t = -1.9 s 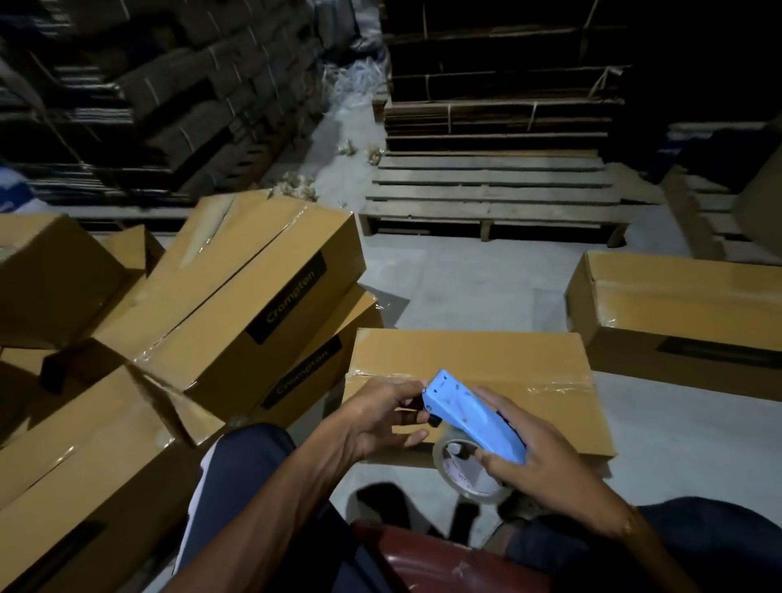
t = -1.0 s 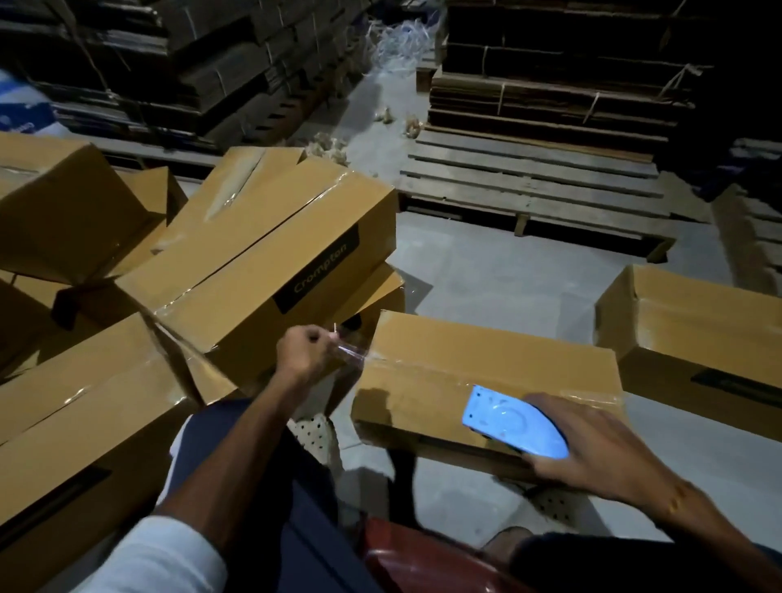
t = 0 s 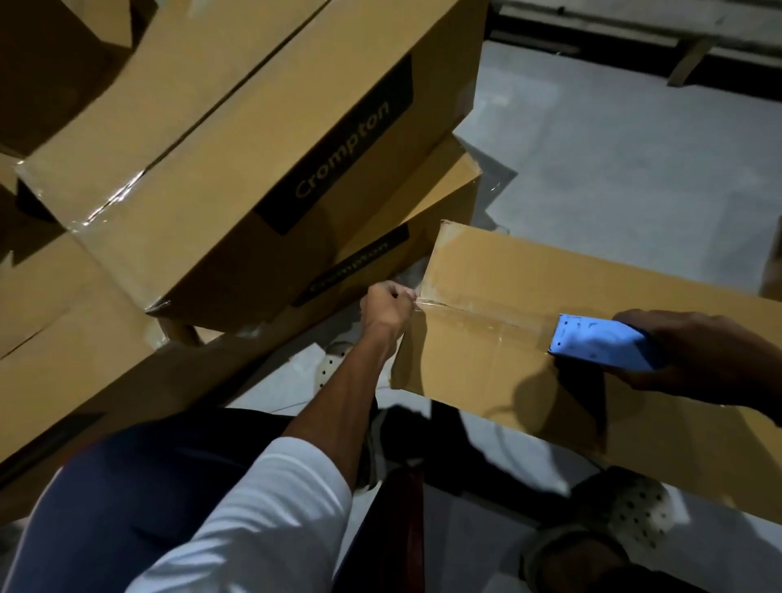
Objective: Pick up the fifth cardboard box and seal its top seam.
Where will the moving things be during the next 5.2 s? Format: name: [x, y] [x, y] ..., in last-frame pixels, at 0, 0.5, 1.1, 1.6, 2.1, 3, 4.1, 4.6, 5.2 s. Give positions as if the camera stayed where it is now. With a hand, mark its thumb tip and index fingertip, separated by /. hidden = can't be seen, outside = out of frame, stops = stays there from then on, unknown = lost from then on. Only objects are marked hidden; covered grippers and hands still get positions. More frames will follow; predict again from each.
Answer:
blue tape dispenser with clear tape roll: [601, 344] [601, 344] [596, 347] [591, 345] [591, 347] [660, 375] outside outside outside
long brown cardboard box: [613, 377] [613, 377] [613, 377] [613, 377] [613, 377] [608, 359] [615, 361] [611, 359] [623, 361]
left hand: [409, 292]/[416, 299] [406, 292]/[414, 298] [406, 295]/[407, 297] [425, 285]/[417, 285] [477, 306]/[409, 280] [606, 406]/[580, 351] [667, 439]/[653, 378] [656, 482]/[690, 411] [665, 425]/[656, 360]
right hand: [626, 385]/[608, 334] [630, 388]/[610, 335] [620, 385]/[607, 330] [608, 378]/[600, 322] [599, 371]/[574, 319] [672, 402]/[647, 342] outside outside outside

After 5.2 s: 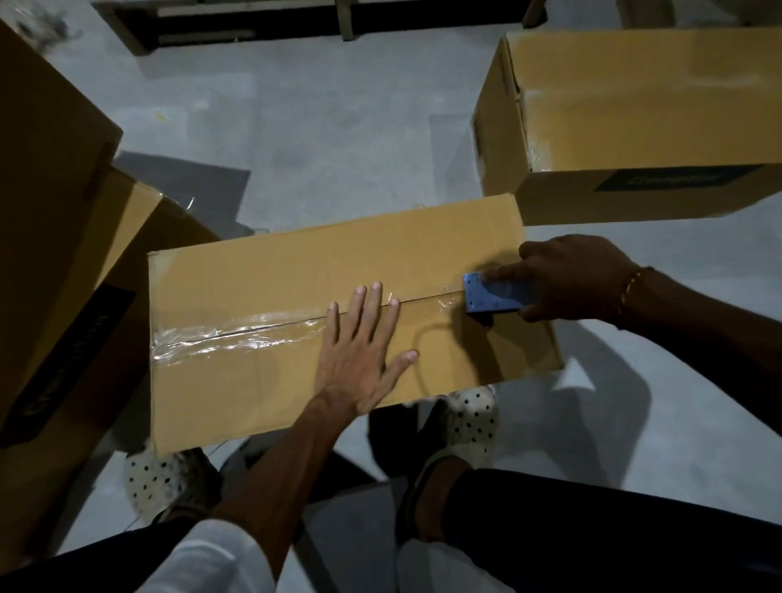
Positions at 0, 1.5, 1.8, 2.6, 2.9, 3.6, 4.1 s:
blue tape dispenser with clear tape roll: [496, 293] [579, 281] [583, 280] [627, 269] [568, 254] [348, 351] [356, 374]
long brown cardboard box: [349, 318] [350, 317] [354, 318] [344, 316] [358, 316] [376, 320] [482, 322]
left hand: [414, 351]/[390, 298] [517, 354]/[496, 294] [544, 338]/[538, 275] [555, 345]/[557, 303] [414, 372]/[406, 325] [247, 397]/[220, 356] [297, 367]/[313, 398]
right hand: [514, 313]/[483, 266] [600, 296]/[563, 249] [606, 294]/[567, 253] [616, 264]/[626, 237] [563, 263]/[553, 220] [353, 352]/[303, 308] [359, 373]/[318, 341]

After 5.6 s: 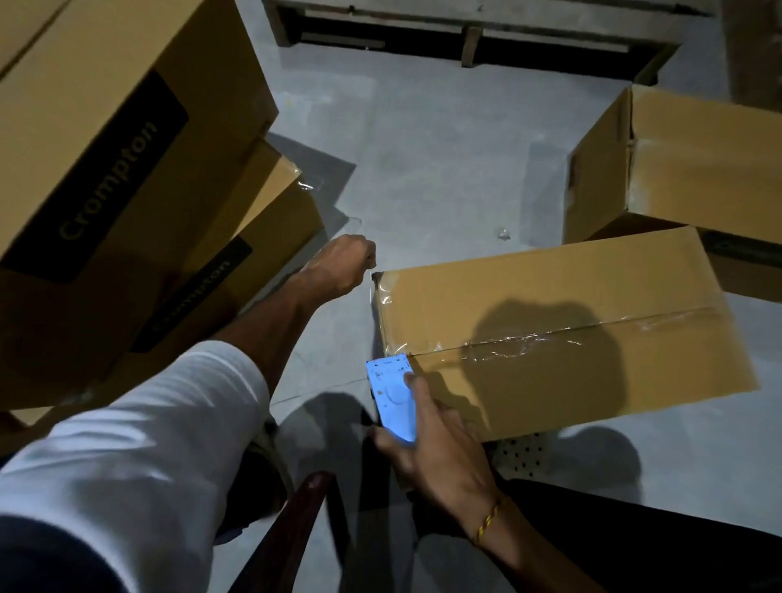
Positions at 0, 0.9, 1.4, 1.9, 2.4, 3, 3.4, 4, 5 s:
blue tape dispenser with clear tape roll: [393, 397] [391, 398] [388, 397] [387, 396] [387, 396] [400, 451] [398, 454] [399, 460] [403, 492]
left hand: [364, 257]/[367, 261] [368, 264]/[370, 270] [390, 279]/[371, 273] [390, 283]/[368, 235] [398, 303]/[379, 276] [406, 321]/[383, 268] [412, 396]/[390, 321] [415, 398]/[391, 318] [421, 437]/[397, 346]
right hand: [375, 422]/[406, 367] [368, 418]/[401, 382] [366, 417]/[398, 377] [364, 415]/[399, 378] [364, 413]/[398, 381] [374, 477]/[407, 429] [373, 471]/[410, 433] [375, 473]/[407, 441] [379, 511]/[412, 459]

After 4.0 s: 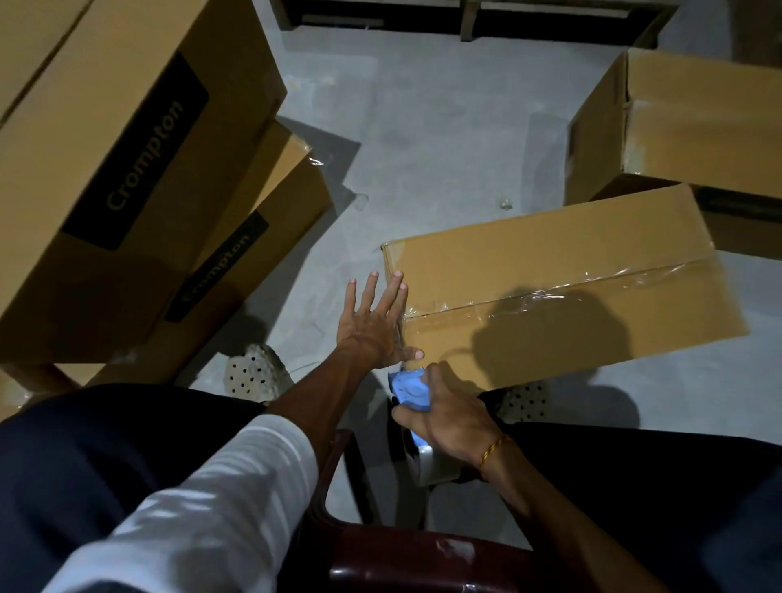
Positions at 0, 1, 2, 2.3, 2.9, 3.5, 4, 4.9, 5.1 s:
blue tape dispenser with clear tape roll: [413, 396] [418, 427] [434, 434] [485, 351] [489, 333] [487, 328] [492, 336] [358, 338] [417, 310]
long brown cardboard box: [562, 291] [562, 291] [562, 291] [562, 291] [562, 291] [562, 291] [562, 291] [365, 280] [370, 270]
left hand: [425, 351]/[400, 280] [432, 384]/[407, 305] [430, 386]/[406, 306] [396, 320]/[374, 279] [417, 306]/[404, 304] [430, 348]/[424, 360] [403, 351]/[395, 360] [271, 244]/[241, 260] [369, 229]/[360, 274]
right hand: [392, 406]/[420, 382] [397, 440]/[424, 401] [415, 445]/[442, 425] [471, 354]/[491, 330] [491, 321]/[486, 321] [487, 317]/[490, 316] [495, 322]/[496, 329] [358, 324]/[359, 330] [415, 297]/[411, 294]

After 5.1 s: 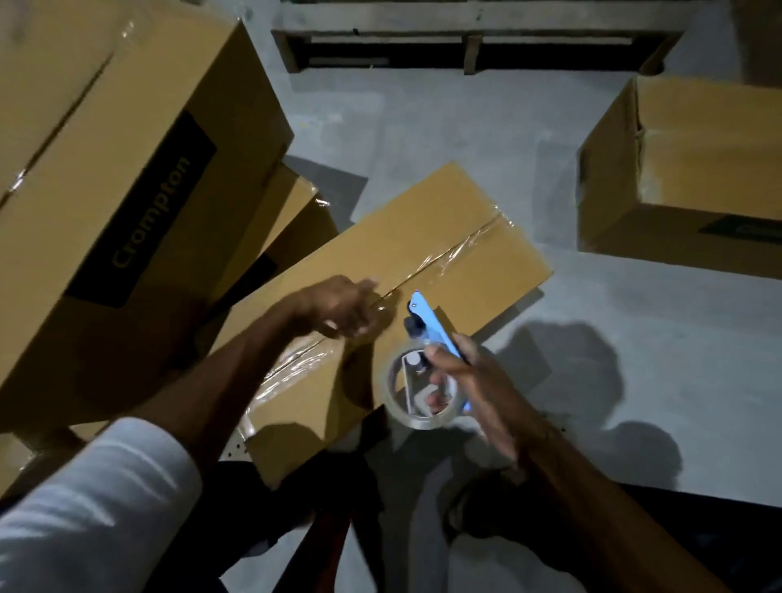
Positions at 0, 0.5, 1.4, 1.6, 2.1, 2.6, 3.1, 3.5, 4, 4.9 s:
blue tape dispenser with clear tape roll: [429, 363] [527, 327] [556, 414] [569, 486] [593, 587] [567, 533] [554, 549] outside [639, 335] [541, 224]
left hand: [377, 276]/[368, 321] [485, 271]/[491, 291] [507, 354]/[500, 364] [509, 412]/[504, 409] [446, 477]/[471, 437] [475, 461]/[470, 424] [447, 431]/[467, 470] [394, 298]/[400, 315] [451, 195]/[458, 194] [450, 154]/[457, 154]
right hand: [426, 351]/[422, 345] [526, 358]/[537, 286] [532, 446]/[561, 351] [543, 515]/[581, 421] outside/[605, 523] [542, 555]/[591, 480] outside/[572, 487] outside/[729, 546] [636, 380]/[626, 293] [549, 239]/[533, 209]

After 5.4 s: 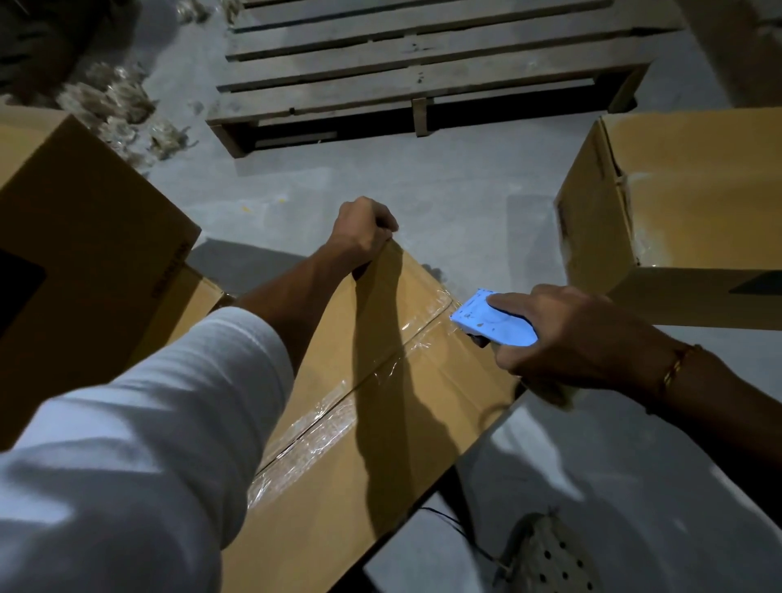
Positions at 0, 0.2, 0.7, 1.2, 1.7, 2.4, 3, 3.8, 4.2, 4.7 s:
blue tape dispenser with clear tape roll: [496, 324] [493, 323] [487, 322] [485, 321] [530, 358] [559, 379] [586, 410] [610, 427] [560, 384] [533, 398]
long brown cardboard box: [346, 410] [346, 410] [346, 410] [330, 423] [316, 431] [292, 455] [308, 483] stops
left hand: [381, 227]/[391, 225] [379, 227]/[390, 225] [373, 234]/[387, 233] [400, 236]/[386, 251] [405, 242]/[378, 237] [488, 328]/[441, 279] [489, 330]/[442, 280] [510, 385]/[526, 356] [455, 290]/[433, 283] [396, 251]/[372, 256]
right hand: [489, 344]/[478, 294] [485, 337]/[484, 309] [481, 336]/[488, 317] [478, 337]/[497, 320] [512, 378]/[514, 339] [538, 395]/[538, 361] [577, 431]/[566, 384] [579, 422]/[605, 414] [586, 365]/[563, 347] [558, 380]/[544, 350]

